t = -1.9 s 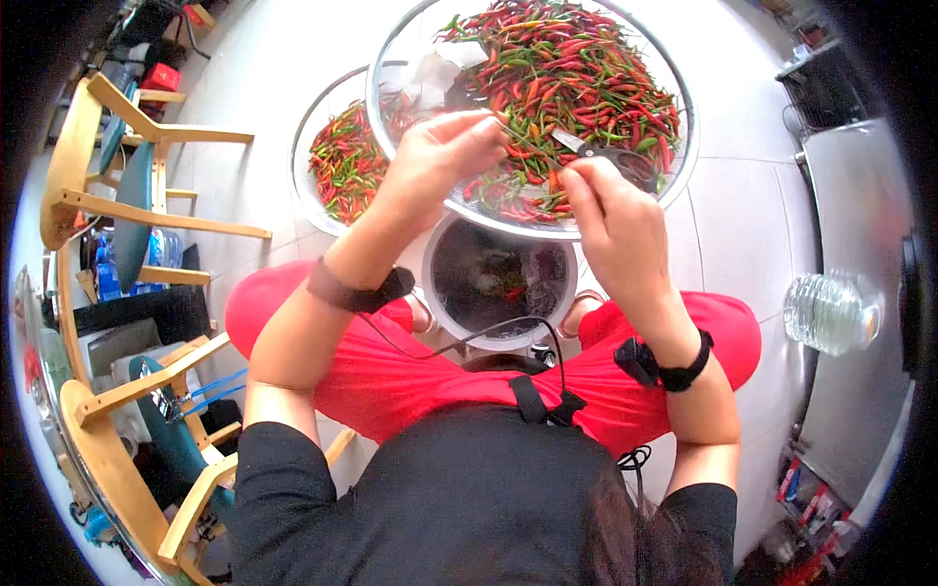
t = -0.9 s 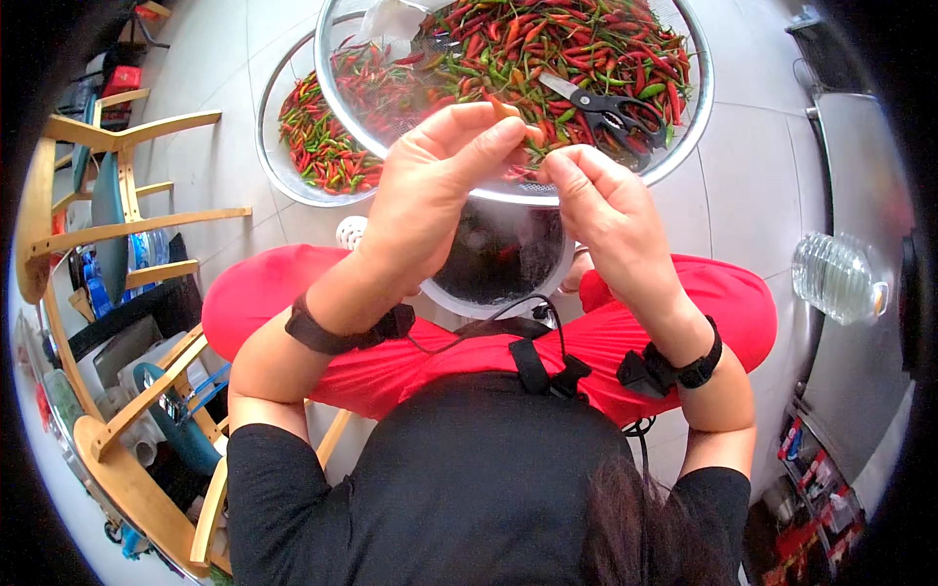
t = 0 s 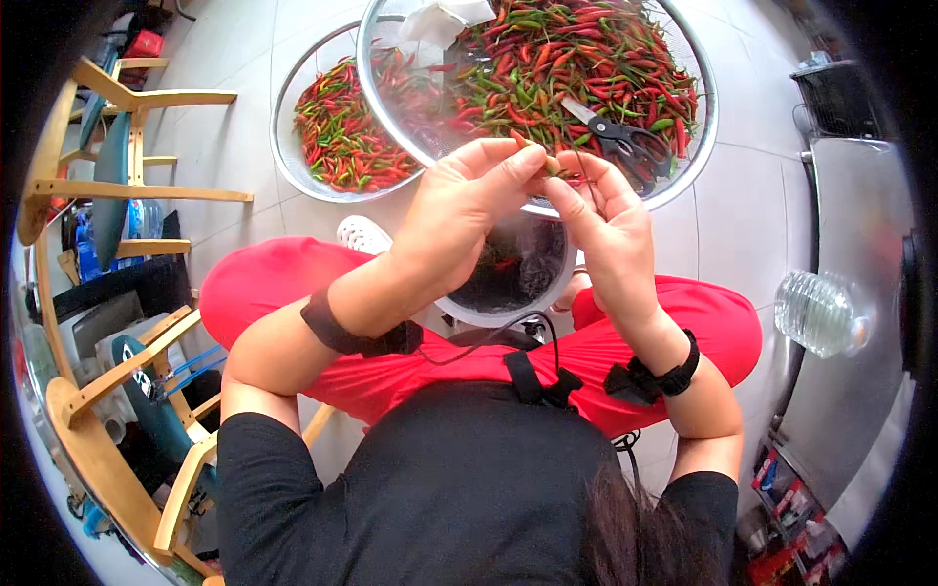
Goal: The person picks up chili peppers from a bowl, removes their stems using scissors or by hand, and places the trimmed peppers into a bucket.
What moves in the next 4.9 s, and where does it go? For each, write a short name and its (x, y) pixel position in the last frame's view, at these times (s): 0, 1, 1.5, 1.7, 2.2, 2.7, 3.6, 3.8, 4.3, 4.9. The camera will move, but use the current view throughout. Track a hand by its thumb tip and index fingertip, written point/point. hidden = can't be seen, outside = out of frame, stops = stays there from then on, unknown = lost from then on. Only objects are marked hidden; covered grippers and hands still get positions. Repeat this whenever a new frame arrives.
thin metal needle: (586, 179) (555, 149) (557, 150) (554, 152) hidden hidden hidden hidden (554, 161) (542, 161)
small orange chili pepper: (535, 154) (514, 98) (514, 104) (521, 116) hidden hidden hidden hidden hidden hidden
long red chili pepper: hidden hidden hidden hidden hidden hidden hidden (515, 140) (502, 135) (491, 139)
left hand: (529, 152)/(537, 147) (513, 125)/(508, 106) (511, 128)/(505, 109) (516, 143)/(511, 120) (308, 98)/(289, 95) (444, 78)/(434, 54) (510, 192)/(507, 175) (508, 166)/(508, 150) (485, 119)/(503, 122) (501, 142)/(513, 138)
right hand: (557, 183)/(550, 175) (597, 184)/(585, 190) (598, 182)/(587, 189) (592, 183)/(582, 193) (624, 166)/(606, 178) (641, 154)/(622, 164) (647, 158)/(625, 162) (639, 162)/(618, 167) (594, 187)/(588, 190) (587, 191)/(582, 196)

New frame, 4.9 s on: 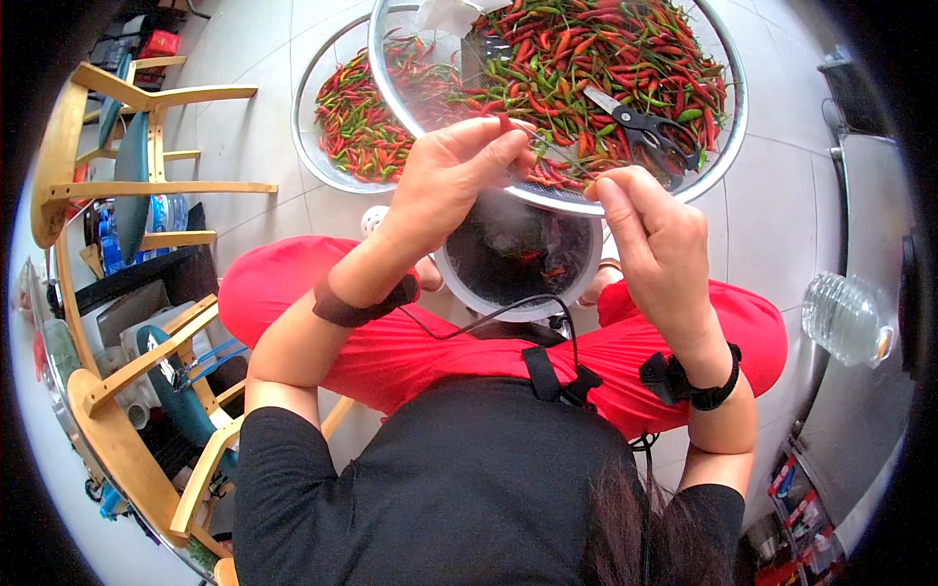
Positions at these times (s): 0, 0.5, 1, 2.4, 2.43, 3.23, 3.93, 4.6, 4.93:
thin metal needle: (561, 155) (560, 158) (553, 158) (572, 127) (571, 127) hidden hidden (582, 121) (575, 116)
long red chili pepper: (509, 132) (517, 139) (560, 175) (581, 157) (580, 156) (600, 140) (596, 144) (587, 148) (585, 147)
orange-red chili pepper: hidden hidden hidden (540, 105) (540, 104) (591, 125) (587, 127) (576, 135) (574, 136)
left hand: (518, 136)/(532, 131) (529, 153)/(528, 150) (554, 193)/(547, 164) (539, 123)/(541, 111) (539, 124)/(541, 111) (539, 115)/(527, 99) (482, 115)/(487, 103) (479, 113)/(487, 101) (475, 111)/(472, 104)
right hand: (609, 188)/(604, 193) (609, 192)/(606, 198) (596, 190)/(601, 199) (621, 167)/(614, 172) (621, 168)/(614, 173) (635, 150)/(628, 155) (631, 150)/(625, 156) (621, 154)/(618, 161) (617, 154)/(617, 159)

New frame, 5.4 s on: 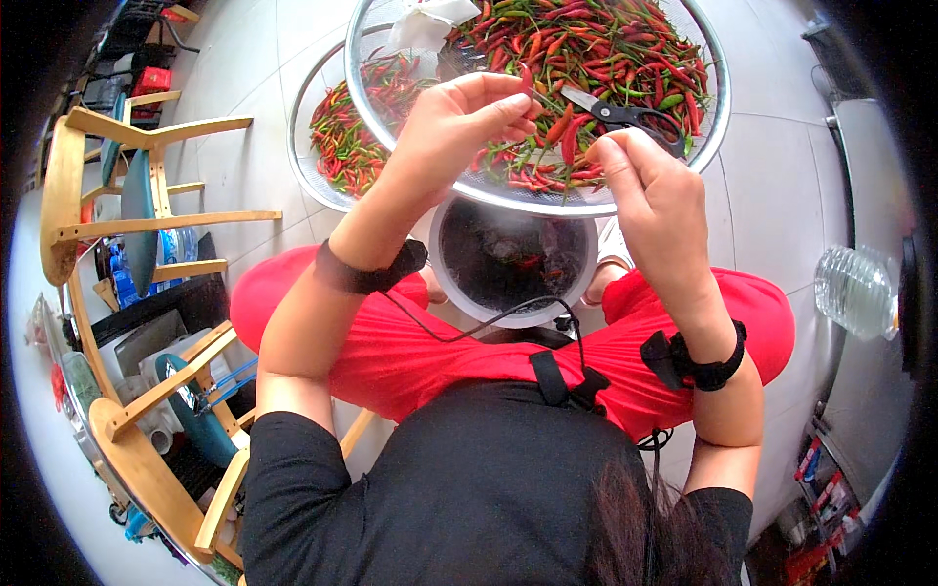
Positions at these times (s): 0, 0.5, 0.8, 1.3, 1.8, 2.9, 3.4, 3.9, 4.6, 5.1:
thin metal needle: (557, 111) (555, 109) hidden hidden hidden hidden (536, 100) (546, 101) (548, 105) hidden
long red chili pepper: (570, 139) (572, 143) (579, 134) (585, 131) (598, 123) (573, 134) (562, 142) stops
orange-red chili pepper: (558, 127) (560, 131) (568, 124) (573, 117) (586, 106) (560, 122) (548, 131) stops
curved red chili pepper: (526, 82) (523, 102) (558, 111) (560, 111) hidden hidden hidden hidden hidden hidden
orange-green chili pepper: hidden hidden hidden hidden hidden (490, 106) (493, 77) (501, 85) (511, 89) (545, 123)
left hand: (523, 100)/(529, 90) (517, 118)/(518, 96) (528, 115)/(527, 99) (539, 89)/(542, 104) (350, 37)/(356, 43) (481, 114)/(481, 103) (497, 87)/(498, 83) (511, 96)/(498, 94) (512, 104)/(501, 92) (533, 133)/(528, 116)
right hand: (604, 145)/(601, 149) (606, 146)/(603, 154) (613, 134)/(607, 143) (617, 135)/(607, 150) (634, 130)/(619, 141) (608, 138)/(599, 147) (597, 145)/(593, 151) (601, 144)/(596, 153) (602, 147)/(597, 155) (601, 150)/(594, 164)

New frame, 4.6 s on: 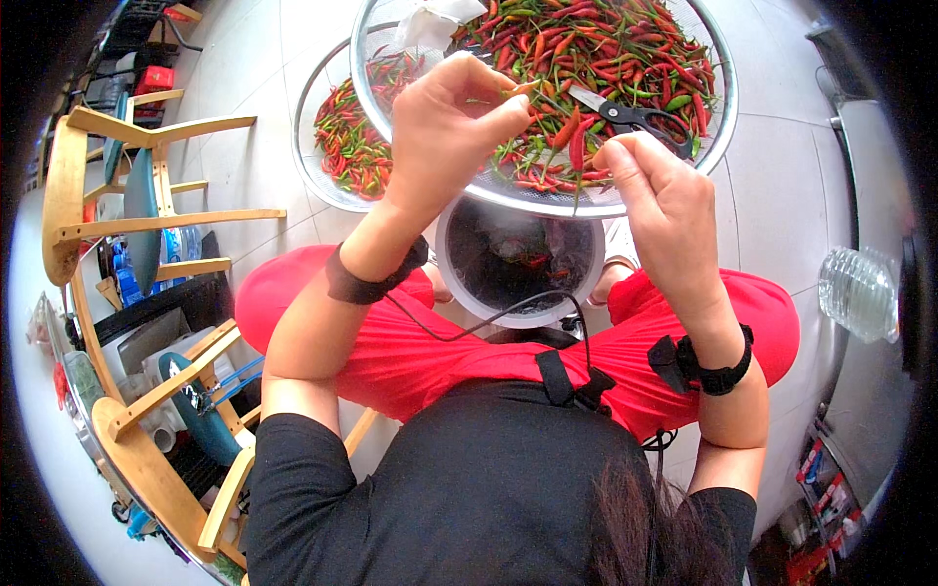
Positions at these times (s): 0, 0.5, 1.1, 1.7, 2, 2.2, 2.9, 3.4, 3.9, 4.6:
long red chili pepper: (577, 145) (575, 149) (585, 127) (579, 139) stops
orange-red chili pepper: (566, 132) (563, 136) (576, 112) (568, 127) (574, 125) stops
orange-green chili pepper: (520, 89) (555, 124) (564, 103) (557, 119) (564, 117) stops
glossy red chili pepper with green stem: hidden hidden hidden (516, 86) (542, 80) (544, 83) (557, 102) (533, 83) stops
left hand: (521, 104)/(510, 92) (542, 133)/(538, 116) (501, 133)/(495, 122) (497, 75)/(503, 72) (516, 79)/(518, 72) (516, 80)/(515, 74) (540, 105)/(538, 89) (515, 91)/(511, 83) (520, 91)/(513, 81) (531, 99)/(527, 89)
right hand: (612, 149)/(606, 157) (611, 152)/(603, 166) (621, 129)/(612, 138) (612, 147)/(609, 154) (618, 141)/(611, 150) stops

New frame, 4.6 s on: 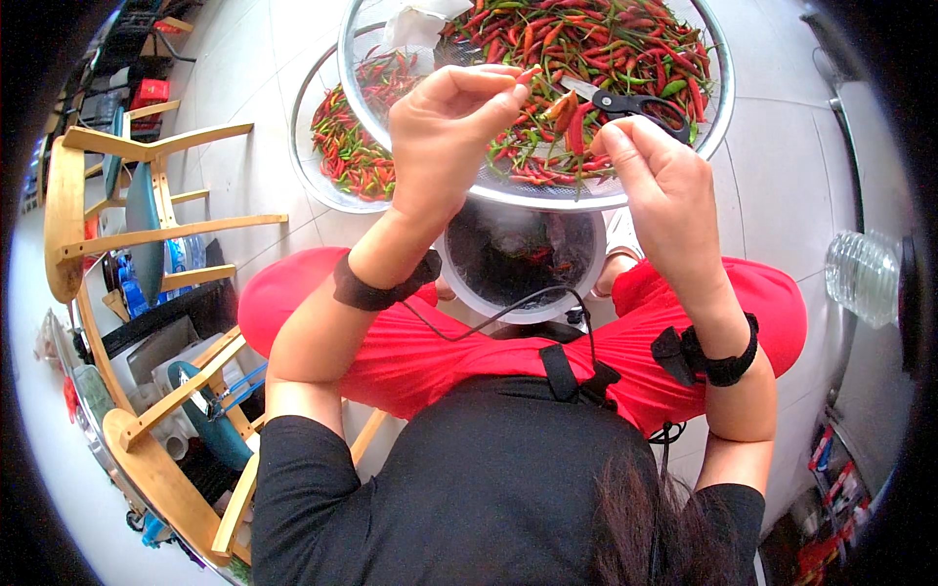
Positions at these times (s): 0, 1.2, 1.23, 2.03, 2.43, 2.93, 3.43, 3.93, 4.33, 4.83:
long red chili pepper: (576, 129) (585, 119) (585, 119) (576, 131) (587, 121) (588, 110) (576, 128) (578, 127) stops
orange-red chili pepper: (566, 116) (576, 105) (575, 105) (564, 118) (579, 105) (579, 90) (564, 113) (569, 109) (573, 104) (571, 101)
orange-green chili pepper: (555, 108) (567, 100) (565, 100) (554, 115) (570, 101) (571, 88) (556, 111) (560, 106) (564, 101) (562, 98)
glossy red chili pepper with green stem: (526, 76) (552, 97) (549, 97) (540, 111) (554, 95) (556, 83) (541, 106) (546, 102) (548, 96) (547, 93)
small red chili pepper: hidden (489, 80) (492, 78) (524, 84) hidden hidden hidden hidden hidden hidden
slender red chili pepper: hidden hidden hidden hidden hidden hidden (493, 75) (502, 57) (466, 36) (519, 58)
left hand: (519, 92)/(514, 82) (486, 90)/(490, 83) (488, 89)/(493, 82) (525, 101)/(526, 90) (356, 74)/(347, 63) (460, 110)/(460, 100) (489, 76)/(492, 66) (476, 59)/(483, 62) (435, 41)/(459, 38) (476, 66)/(512, 59)
right hand: (610, 133)/(602, 141) (622, 123)/(615, 132) (620, 124)/(614, 134) (606, 137)/(605, 142) (623, 124)/(613, 133) (625, 112)/(614, 121) (610, 131)/(606, 138) (614, 130)/(611, 139) stops

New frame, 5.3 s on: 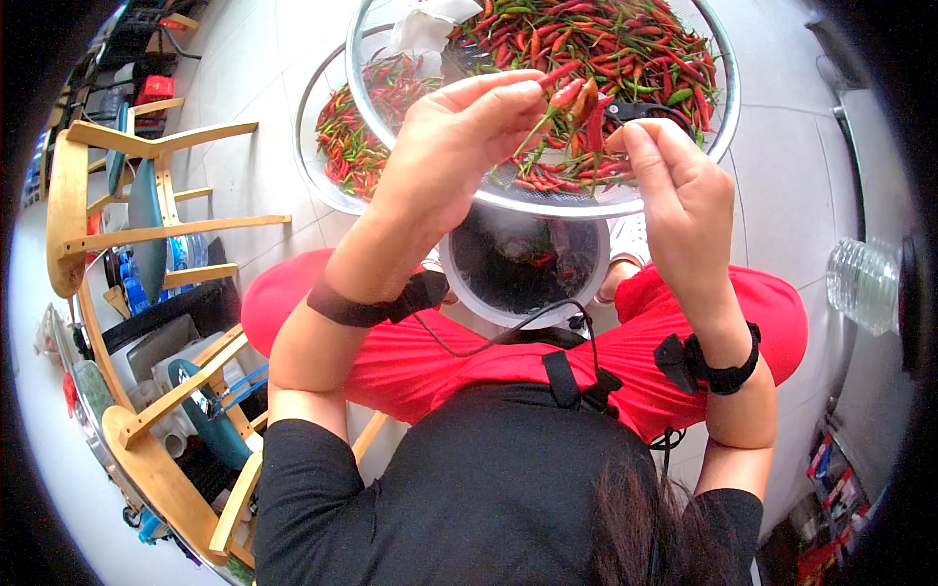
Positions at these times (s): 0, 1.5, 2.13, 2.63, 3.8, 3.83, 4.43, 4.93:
slender red chili pepper: (558, 73) (529, 59) (533, 62) hidden hidden hidden hidden hidden
left hand: (522, 86)/(534, 73) (512, 81)/(516, 80) (519, 88)/(525, 78) (532, 92)/(544, 84) (529, 143)/(533, 127) (532, 145)/(536, 126) (530, 146)/(524, 134) (544, 138)/(537, 144)

